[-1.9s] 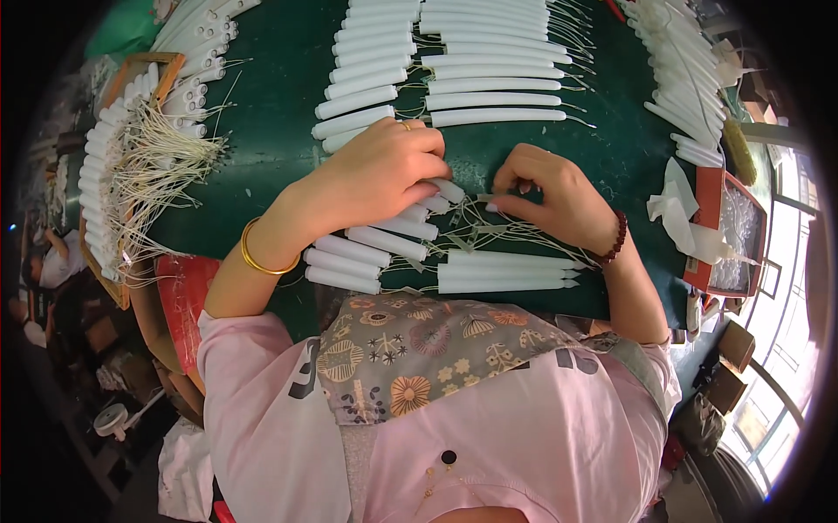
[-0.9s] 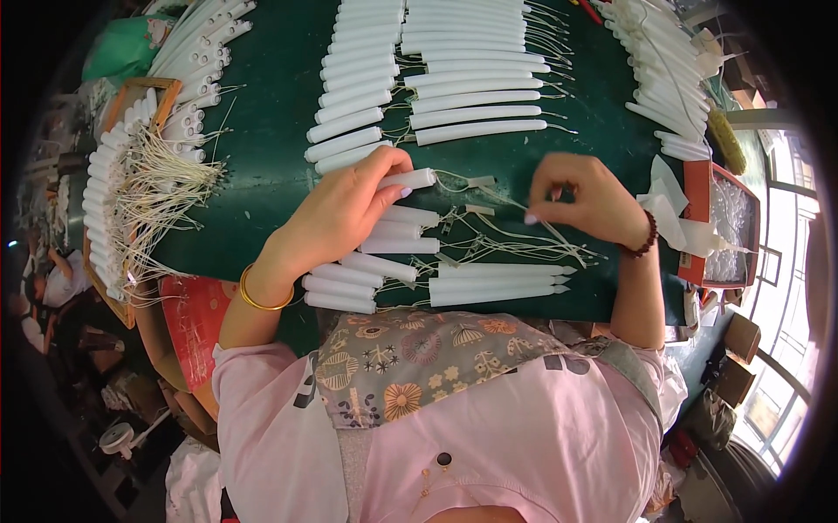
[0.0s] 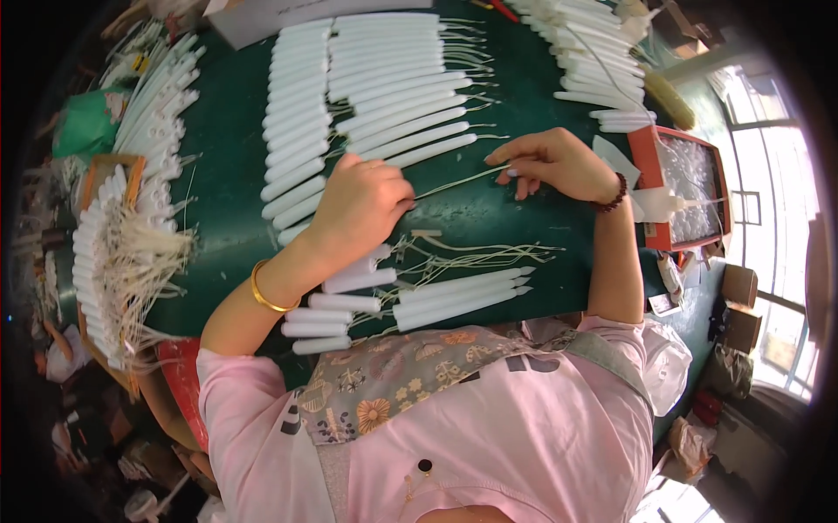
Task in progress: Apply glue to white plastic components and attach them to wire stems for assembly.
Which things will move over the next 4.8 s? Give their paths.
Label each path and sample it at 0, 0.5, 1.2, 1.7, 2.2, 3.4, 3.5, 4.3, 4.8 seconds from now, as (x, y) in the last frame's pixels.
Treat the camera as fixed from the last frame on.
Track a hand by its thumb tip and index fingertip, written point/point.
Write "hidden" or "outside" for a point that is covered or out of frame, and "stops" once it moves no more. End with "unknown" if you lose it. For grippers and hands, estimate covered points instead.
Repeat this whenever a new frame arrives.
short white wired candle base: (372, 254) (372, 254) (372, 254) (372, 254) (372, 254) (360, 252) (363, 253) (350, 235) hidden
long white candle tube: hidden (573, 90) (560, 151) (471, 170) (462, 178) (443, 160) stops
left hand: (407, 207)/(402, 203) (400, 193)/(392, 189) (396, 190)/(392, 187) (376, 217)/(366, 201) (368, 210)/(365, 215) (355, 277)/(351, 260) (355, 281)/(351, 263) (349, 248)/(353, 228) (428, 196)/(431, 184)
right hand: (515, 165)/(490, 155) (571, 93)/(561, 77) (618, 161)/(615, 146) (512, 167)/(504, 144) (501, 170)/(490, 148) (441, 244)/(453, 233) (446, 235)/(453, 224) (483, 203)/(467, 189) (496, 178)/(488, 167)

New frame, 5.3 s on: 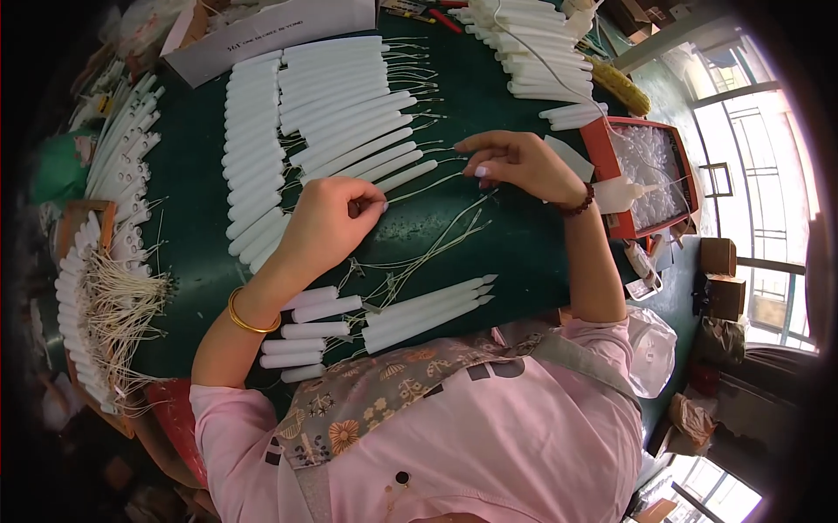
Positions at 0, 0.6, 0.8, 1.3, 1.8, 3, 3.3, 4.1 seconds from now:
long white candle tube: hidden (551, 113) (544, 108) (532, 135) (421, 194) (404, 202) stops
left hand: (379, 206)/(377, 201) (370, 202)/(369, 196) (369, 199)/(366, 198) (376, 205)/(373, 204) (303, 220)/(298, 215) (331, 239)/(328, 238) (334, 237)/(329, 242) (329, 233)/(331, 234)
right hand: (476, 166)/(462, 153) (560, 113)/(552, 105) (543, 111)/(537, 99) (589, 127)/(589, 110) (464, 177)/(456, 160) (451, 194)/(437, 174) (449, 187)/(439, 169) (447, 190)/(436, 179)

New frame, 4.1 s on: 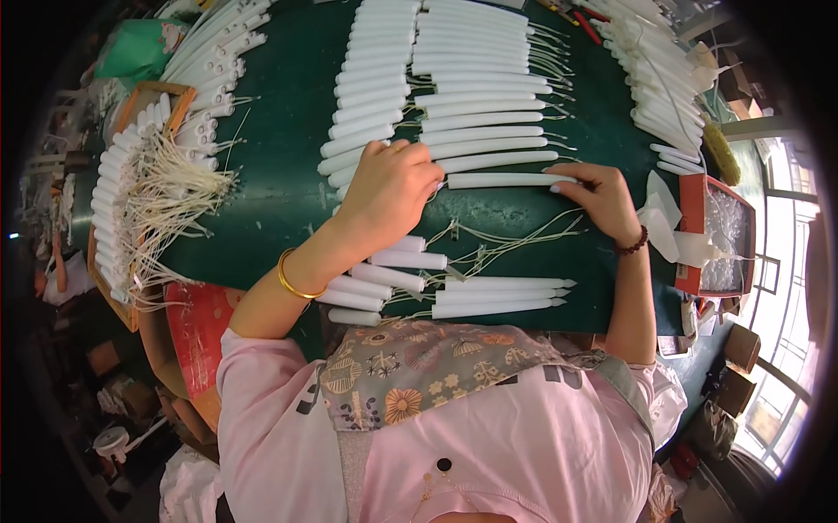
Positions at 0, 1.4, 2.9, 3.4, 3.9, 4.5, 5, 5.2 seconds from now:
long white candle tube: (511, 180) (491, 182) (491, 173) stops
short white wired candle base: (402, 243) (402, 243) (391, 238) (375, 220) (383, 219) (383, 219) (390, 217) (384, 224)
short white wired candle base: (407, 260) (407, 260) (407, 260) (407, 260) (407, 260) (407, 260) (407, 244) (388, 247)
group of three short white candle bases: (351, 301) (351, 301) (351, 301) (351, 301) (355, 299) (375, 299) (378, 293) (380, 291)
left hand: (435, 183)/(435, 185) (441, 197)/(441, 181) (385, 250)/(387, 231) (362, 236)/(359, 215) (297, 289)/(293, 239) (346, 334)/(352, 313) (346, 317)/(339, 308) (329, 299)/(323, 292)
right hand: (557, 184)/(549, 171) (560, 185)/(558, 176) (482, 242)/(485, 230) (574, 195)/(560, 187) (582, 211)/(568, 203) (546, 226)/(513, 202) (553, 231)/(563, 233) (549, 226)/(559, 249)

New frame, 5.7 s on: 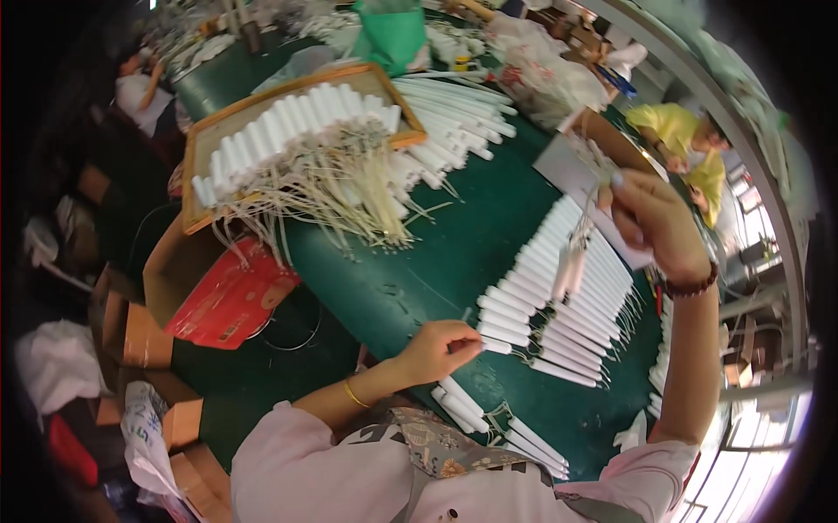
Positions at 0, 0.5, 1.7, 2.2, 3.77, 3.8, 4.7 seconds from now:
long white candle tube: (563, 374) (563, 374) (563, 374) (563, 374) (555, 373) (554, 372) (547, 384)
group of three short white candle bases: (461, 405) (461, 405) (471, 367) (473, 356) hidden hidden hidden
group of three flame-tipped white candles: (537, 448) hidden (540, 419) (559, 402) (566, 421) stops
left hand: (477, 345)/(476, 341) (482, 350)/(479, 347) (457, 382)/(488, 376) (469, 356)/(465, 296) (584, 389)/(594, 383) (583, 390)/(592, 385) (570, 402)/(574, 399)
right hand: (617, 174)/(604, 208) (387, 143)/(378, 142) (531, 436)/(523, 416) (539, 414)/(551, 390) (596, 395)/(598, 388) (595, 394)/(597, 388) (650, 466)/(666, 468)

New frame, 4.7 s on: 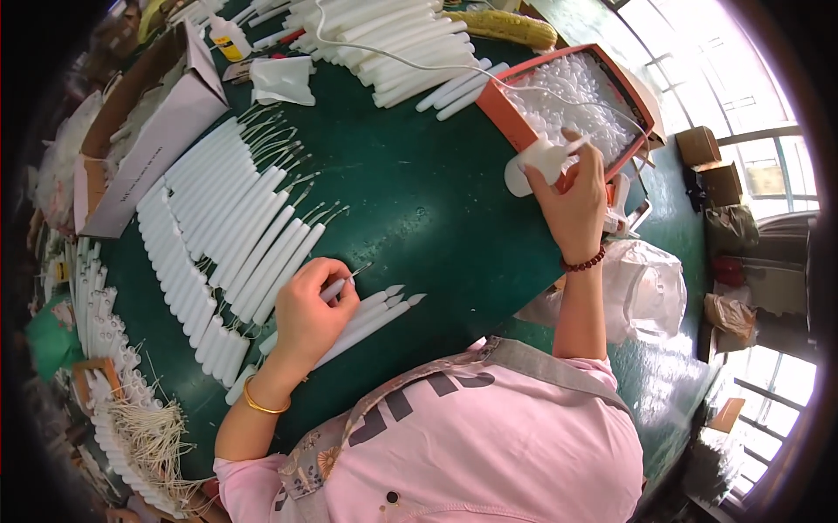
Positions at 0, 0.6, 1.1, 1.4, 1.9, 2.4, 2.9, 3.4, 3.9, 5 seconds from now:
white squeeze bottle: (538, 166) (318, 77) (281, 53) (268, 63) (268, 63) (268, 63) hidden hidden hidden hidden
white hot glue gun: (613, 222) (613, 222) (613, 222) (613, 222) (604, 217) (587, 246) (522, 208) (459, 214) (385, 210) (385, 210)
glue bottle with yellow label: hidden hidden hidden hidden hidden hidden (253, 74) (253, 74) (253, 74) (347, 22)
right hand: (545, 161)/(569, 136) (300, 83)/(322, 52) (271, 68)/(289, 20) (459, 160)/(451, 159) (635, 212)/(614, 183) (595, 252)/(608, 236) (551, 203)/(555, 187) (510, 197)/(508, 180) (408, 161)/(385, 137) (325, 25)/(353, 4)

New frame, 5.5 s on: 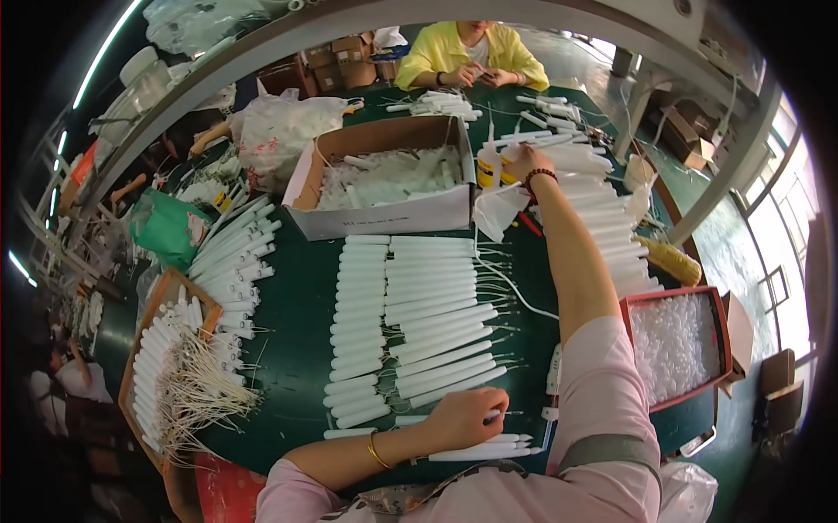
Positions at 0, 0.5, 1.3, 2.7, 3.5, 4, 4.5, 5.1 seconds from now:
long white candle tube: (448, 418) (452, 415) (455, 418) (463, 388) (460, 389) (460, 395) stops
white hot glue gun: (554, 377) (554, 377) (554, 377) (555, 408) (553, 407) (568, 400) (571, 408) (571, 408)
left hand: (499, 420)/(499, 410) (503, 418)/(503, 408) (503, 417)/(504, 408) (491, 379)/(490, 375) (492, 380)/(489, 377) (496, 381)/(496, 379) (491, 388)/(489, 385) (498, 390)/(499, 385)
right hand: (502, 167)/(518, 154) (505, 185)/(514, 169) (549, 417)/(545, 396) (560, 415)/(564, 399) (559, 413)/(564, 402) (595, 415)/(585, 394) (664, 340)/(661, 331) (681, 339)/(681, 330)

